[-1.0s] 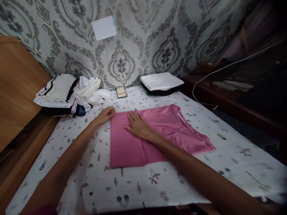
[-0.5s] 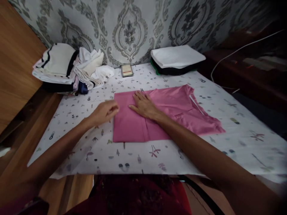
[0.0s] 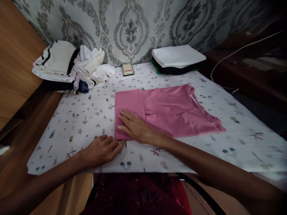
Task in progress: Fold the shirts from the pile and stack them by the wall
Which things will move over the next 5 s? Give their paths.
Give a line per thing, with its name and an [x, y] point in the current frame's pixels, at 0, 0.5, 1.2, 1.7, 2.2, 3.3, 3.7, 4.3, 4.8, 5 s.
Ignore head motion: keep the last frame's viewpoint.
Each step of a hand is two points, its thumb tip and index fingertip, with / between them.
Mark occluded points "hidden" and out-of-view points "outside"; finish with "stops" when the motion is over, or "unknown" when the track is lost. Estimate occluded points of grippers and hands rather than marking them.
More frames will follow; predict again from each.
pink shirt: [165, 113] [167, 112] [182, 110] [192, 113] [190, 114] [181, 116] [181, 111] [186, 112] [176, 114] [180, 114]
left hand: [115, 144]/[124, 141] [115, 103]/[113, 101] [133, 78]/[130, 76] [190, 70]/[188, 71] [203, 76]/[201, 79] [167, 83]/[166, 85] [162, 85]/[162, 85] [176, 139]/[181, 140] [187, 154]/[183, 154] [187, 127]/[174, 125]
right hand: [117, 127]/[117, 116] [114, 145]/[118, 132] [157, 125]/[151, 119] [224, 127]/[208, 123] [234, 129]/[218, 121] [180, 88]/[181, 83] [180, 88]/[181, 82] [179, 87]/[179, 82] [180, 88]/[180, 83] [185, 85]/[179, 84]

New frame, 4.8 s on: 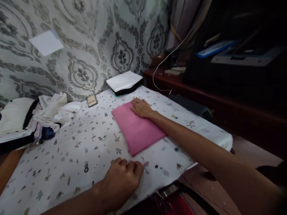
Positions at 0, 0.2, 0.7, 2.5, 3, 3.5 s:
pink shirt: [138, 127] [141, 126] [136, 127] [123, 82] [125, 80] [128, 79]
left hand: [141, 171]/[141, 172] [129, 145]/[124, 145] [116, 140]/[117, 136] [114, 84]/[111, 80] [112, 93]/[109, 90] [55, 109]/[55, 108]
right hand: [131, 106]/[131, 101] [132, 103]/[131, 103] [138, 104]/[137, 102] [131, 74]/[132, 74] unknown

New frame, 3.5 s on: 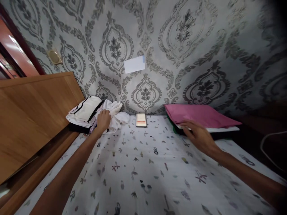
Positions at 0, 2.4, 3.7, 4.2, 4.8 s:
white T-shirt with black logo: [117, 120] hidden [109, 175] [182, 182] [123, 190]
crumpled cream garment: [111, 109] [111, 117] stops
left hand: [110, 117]/[111, 115] [115, 123]/[120, 118] [120, 139]/[122, 136] [115, 132]/[117, 129] [100, 139]/[98, 136]

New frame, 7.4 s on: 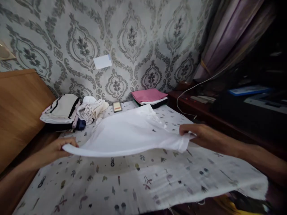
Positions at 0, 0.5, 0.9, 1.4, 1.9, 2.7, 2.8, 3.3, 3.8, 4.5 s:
white T-shirt with black logo: [132, 133] [135, 153] [135, 152] [139, 157] [140, 159] [142, 146] [143, 146] [133, 149] [132, 149] [133, 144]
left hand: [75, 151]/[73, 151] [82, 180]/[85, 177] [106, 121]/[107, 122] [127, 127]/[141, 128] [143, 128]/[151, 129] [136, 101]/[137, 98] [136, 104]/[137, 99] [106, 122]/[105, 120] [92, 116]/[94, 114] [91, 128]/[89, 129]
right hand: [188, 137]/[186, 139] [189, 160]/[182, 156] [147, 109]/[149, 109] [145, 134]/[140, 137] [146, 139]/[138, 140] [153, 115]/[148, 109] [153, 116]/[148, 110] [139, 119]/[137, 118] [138, 119]/[136, 115] [99, 191]/[98, 174]

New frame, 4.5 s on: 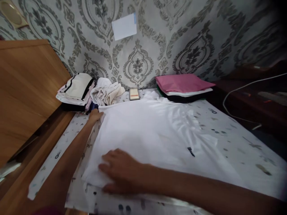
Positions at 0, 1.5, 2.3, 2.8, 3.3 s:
white T-shirt with black logo: [148, 140] [144, 149] [152, 152] [148, 150] [155, 145]
left hand: [103, 114]/[101, 114] [123, 132]/[124, 126] [228, 147]/[232, 149] [226, 149]/[227, 151] [234, 146]/[235, 149]
right hand: [104, 189]/[105, 169] [244, 199]/[236, 181] unknown

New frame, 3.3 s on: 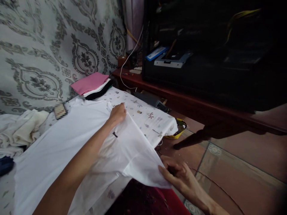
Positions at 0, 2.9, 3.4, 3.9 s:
white T-shirt with black logo: [81, 149] [83, 170] [82, 165] [79, 164]
left hand: [124, 110]/[125, 112] [14, 208]/[25, 193] [21, 183]/[34, 170] [14, 187]/[27, 173]
right hand: [156, 165]/[169, 178] outside outside outside

